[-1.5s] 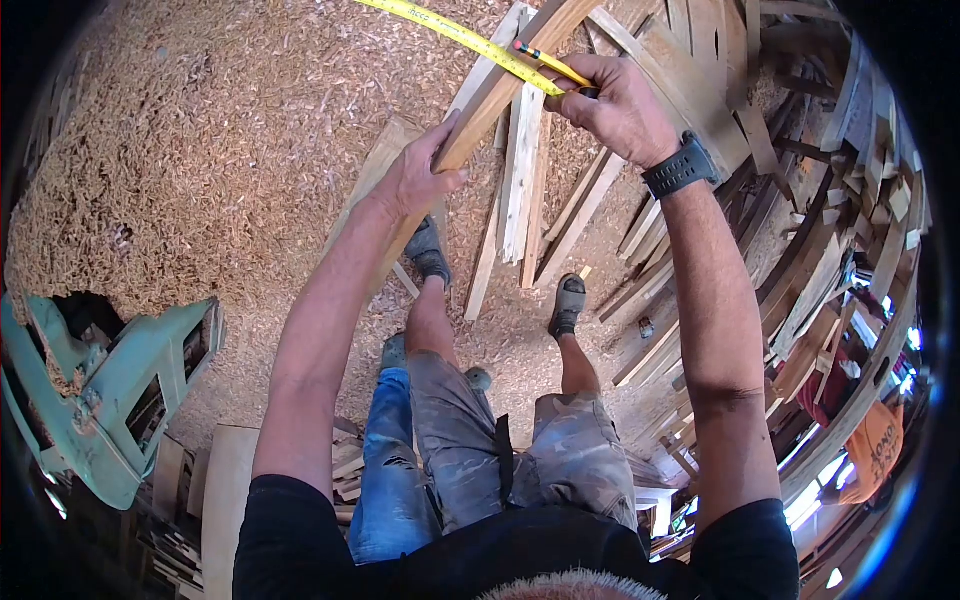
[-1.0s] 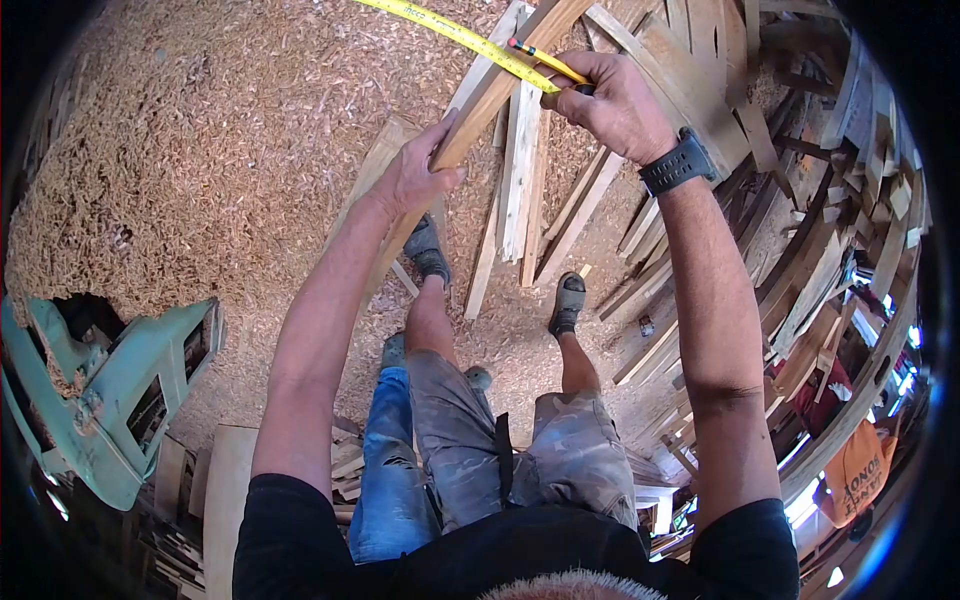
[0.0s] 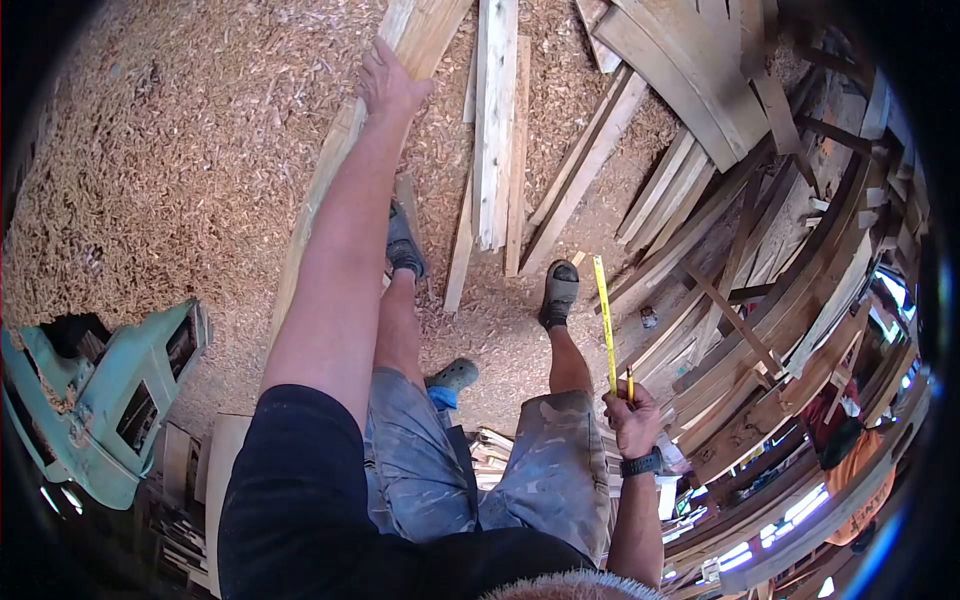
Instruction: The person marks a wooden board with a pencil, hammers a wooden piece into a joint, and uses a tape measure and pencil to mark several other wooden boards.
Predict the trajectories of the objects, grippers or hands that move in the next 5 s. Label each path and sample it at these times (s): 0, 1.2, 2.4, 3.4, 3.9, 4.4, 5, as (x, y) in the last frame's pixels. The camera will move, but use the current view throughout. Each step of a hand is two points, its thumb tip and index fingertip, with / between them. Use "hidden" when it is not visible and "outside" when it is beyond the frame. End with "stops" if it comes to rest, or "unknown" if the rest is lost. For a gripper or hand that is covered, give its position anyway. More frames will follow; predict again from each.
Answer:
long wooden plank: (420, 52) (400, 157) stops
yellow tape measure: (618, 402) (590, 479) (618, 525) (664, 517) (742, 484) (778, 471) (794, 456)
yellow pencil: (630, 387) (595, 477) (623, 526) (669, 515) (747, 482) (782, 471) (861, 337)
left hand: (432, 78)/(373, 36) (476, 385)/(469, 347) (673, 429)/(668, 413) (753, 441)/(766, 434) (752, 446)/(765, 437) (781, 469)/(786, 456) (801, 451)/(802, 441)
right hand: (609, 393)/(611, 385) (589, 481)/(591, 474) (627, 515)/(626, 518) (665, 511)/(666, 513) (742, 484)/(742, 481) (778, 476)/(782, 467) (857, 341)/(868, 332)

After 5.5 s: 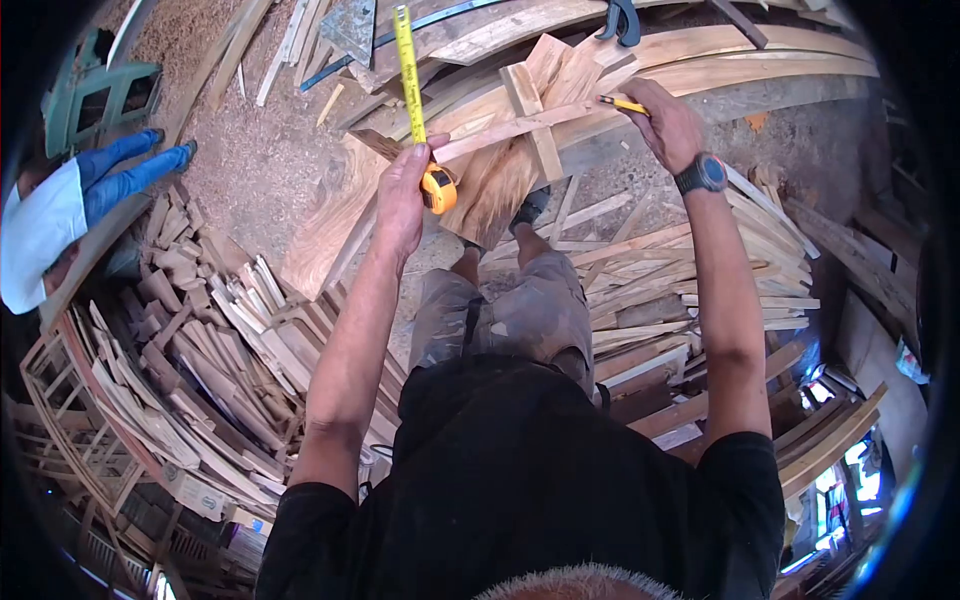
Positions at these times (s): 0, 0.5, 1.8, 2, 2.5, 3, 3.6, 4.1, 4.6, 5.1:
yellow tape measure: (438, 189) (479, 145) (487, 123) (484, 130) (490, 131) (482, 129) (480, 132) (528, 126) (523, 120) (525, 115)
yellow pencil: (626, 105) (685, 169) (661, 177) (661, 181) (664, 187) (653, 185) (571, 156) (583, 154) (584, 105) (573, 78)
thin pinkish wood strip: (518, 127) (578, 134) (582, 131) (581, 134) (583, 136) (574, 132) (596, 146) (671, 194) stops
left hand: (422, 141)/(445, 135) (488, 99)/(500, 98) (515, 85)/(512, 76) (511, 92)/(509, 83) (518, 94)/(512, 80) (509, 89)/(509, 77) (508, 92)/(505, 78) (550, 64)/(566, 70) (553, 56)/(573, 63) (554, 51)/(566, 36)
right hand: (628, 104)/(625, 86) (674, 172)/(679, 159) (645, 180)/(659, 170) (649, 182)/(662, 175) (649, 190)/(660, 182) (642, 186)/(651, 175) (559, 150)/(603, 129) (556, 152)/(596, 130) (573, 105)/(571, 88) (551, 93)/(546, 68)

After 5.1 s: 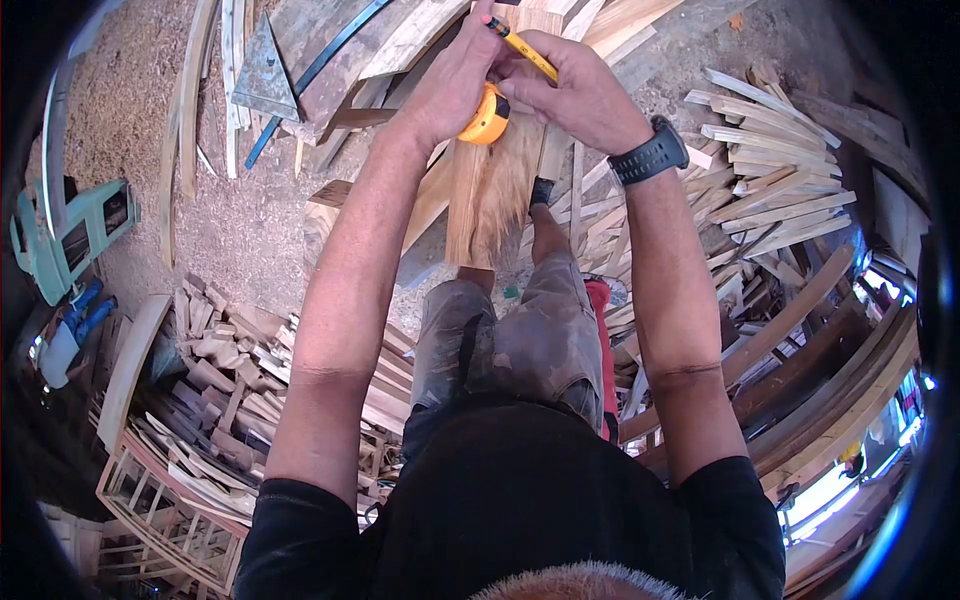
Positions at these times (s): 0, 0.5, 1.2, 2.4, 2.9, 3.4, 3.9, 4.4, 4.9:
yellow tape measure: (485, 115) (484, 122) (494, 131) (476, 100) (411, 275) (386, 347) (458, 340) (456, 355) (468, 367)
yellow pencil: (523, 48) (534, 52) (756, 102) (563, 138) (610, 150) (680, 123) outside outside outside
thin pinkish wood strip: (696, 156) (696, 156) (696, 156) (696, 156) (585, 113) (657, 76) outside outside outside
short wooden block: (567, 123) (567, 123) (567, 123) (563, 93) (555, 109) (643, 80) outside outside outside
left hand: (485, 23)/outside (501, 27)/(500, 6) (531, 101)/(531, 84) (487, 37)/(493, 46) (386, 222)/(414, 239) (355, 306)/(383, 313) (443, 302)/(460, 308) (441, 323)/(455, 328) (459, 343)/(471, 344)
right hand: (503, 77)/(486, 48) (500, 90)/(487, 53) (713, 81)/(715, 74) (526, 148)/(561, 121) (563, 154)/(581, 129) (633, 108)/(638, 102) outside outside outside

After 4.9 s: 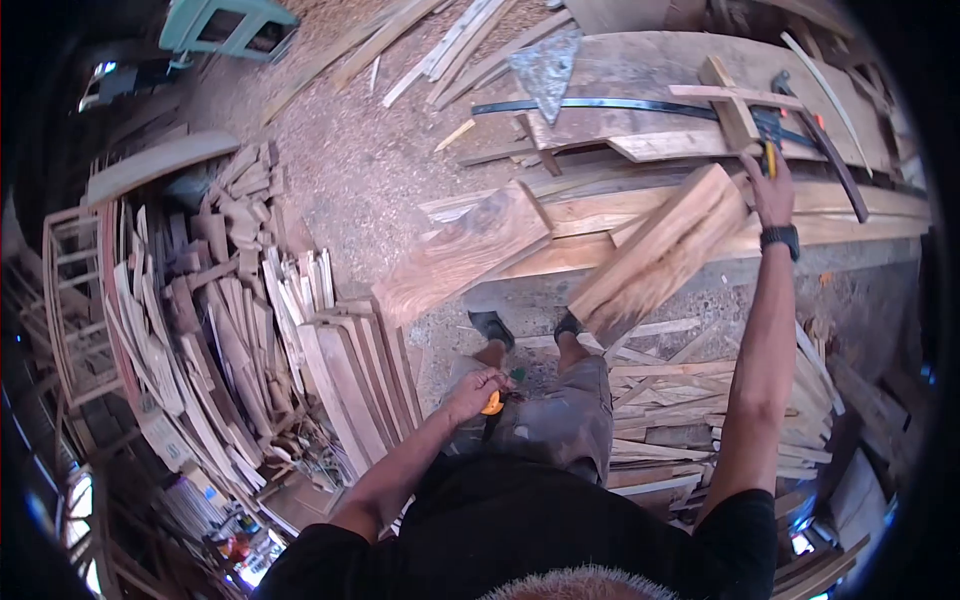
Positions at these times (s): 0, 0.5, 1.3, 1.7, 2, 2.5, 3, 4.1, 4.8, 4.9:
long wooden plank: (382, 37) (382, 37) (382, 37) (382, 37) (382, 37) (382, 37) (375, 34) (322, 14) (243, 116) (237, 136)
yellow tape measure: (492, 400) (398, 356) (279, 297) (272, 217) (281, 160) (340, 138) (319, 144) (289, 99) (250, 176) (249, 197)
yellow pencil: (770, 156) (715, 231) (422, 246) (273, 208) (289, 146) (343, 134) (315, 146) (295, 98) (261, 170) (259, 192)
left hand: (500, 377)/(508, 384) (393, 332)/(405, 336) (273, 276)/(285, 276) (267, 203)/(281, 204) (282, 150)/(294, 152) (335, 80)/(340, 85) (376, 54)/(373, 43) (324, 24)/(337, 24) (293, 97)/(309, 106) (287, 115)/(306, 124)
right hand: (742, 148)/(764, 141) (684, 210)/(697, 200) (415, 243)/(422, 220) (263, 220)/(276, 188) (273, 151)/(298, 138) (335, 130)/(356, 132) (317, 137)/(330, 150) (288, 88)/(298, 97) (239, 167)/(261, 157) (234, 190)/(259, 179)

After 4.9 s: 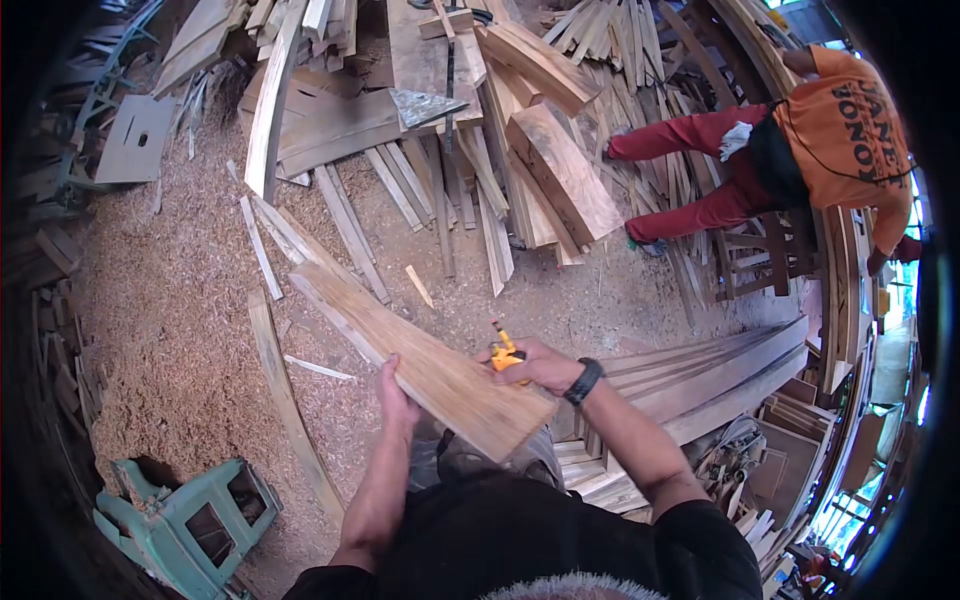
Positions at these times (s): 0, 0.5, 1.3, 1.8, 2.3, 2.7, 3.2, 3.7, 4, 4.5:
long wooden plank: (420, 363) (496, 354) (622, 251) (632, 190) (650, 149) (653, 131) (642, 113) (635, 88) (605, 86) (584, 55)
yellow tape measure: (507, 358) (597, 354) (713, 303) (733, 264) (739, 223) (710, 194) (698, 192) (630, 102) (592, 62) (570, 52)
yellow pencil: (504, 337) (595, 329) (712, 289) (731, 251) (737, 211) (706, 184) (695, 183) (626, 88) (586, 43) (560, 38)
left hand: (395, 352)/(407, 348) (459, 339)/(469, 333) (619, 284)/(598, 271) (652, 231)/(634, 220) (679, 188)/(661, 179) (675, 155)/(660, 149) (666, 145)/(652, 140) (660, 130)/(646, 130) (650, 112)/(634, 109) (632, 91)/(617, 93)
right hand: (494, 378)/(481, 357) (583, 376)/(564, 345) (713, 328)/(685, 298) (732, 286)/(707, 258) (741, 241)/(715, 219) (718, 209)/(689, 193) (706, 204)/(677, 190) (623, 96)/(601, 87) (587, 56)/(563, 50) (563, 47)/(545, 50)

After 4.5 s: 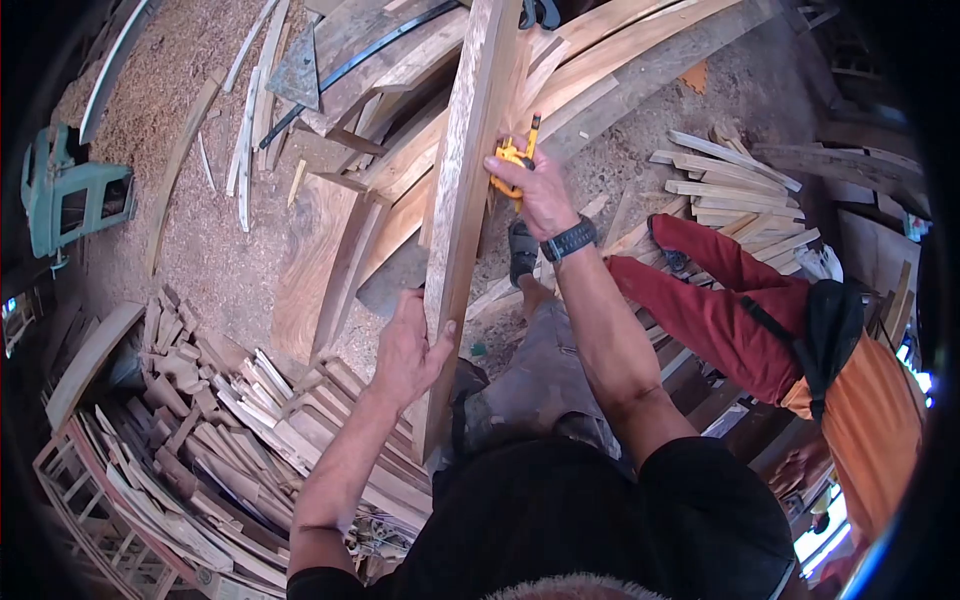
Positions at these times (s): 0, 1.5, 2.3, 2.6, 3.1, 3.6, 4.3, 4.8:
long wooden plank: (465, 202) (487, 151) (497, 147) (502, 130) (493, 126) (495, 125) (508, 121) (506, 112)
yellow tape measure: (510, 171) (537, 123) (534, 100) (536, 95) (536, 99) (535, 96) (533, 100) (568, 97)
yellow pencil: (533, 138) (568, 100) (554, 89) (553, 87) (549, 94) (549, 92) (554, 90) (593, 88)
left hand: (451, 318)/(433, 293) (460, 314)/(441, 293) (493, 218)/(469, 174) (509, 151)/(487, 107) (504, 150)/(478, 110) (505, 149)/(482, 109) (512, 150)/(484, 103) (513, 151)/(485, 104)
right hand: (489, 155)/(494, 129) (526, 102)/(533, 93) (524, 99)/(520, 80) (521, 99)/(517, 80) (516, 101)/(517, 84) (519, 100)/(517, 81) (520, 100)/(516, 83) (557, 92)/(551, 80)

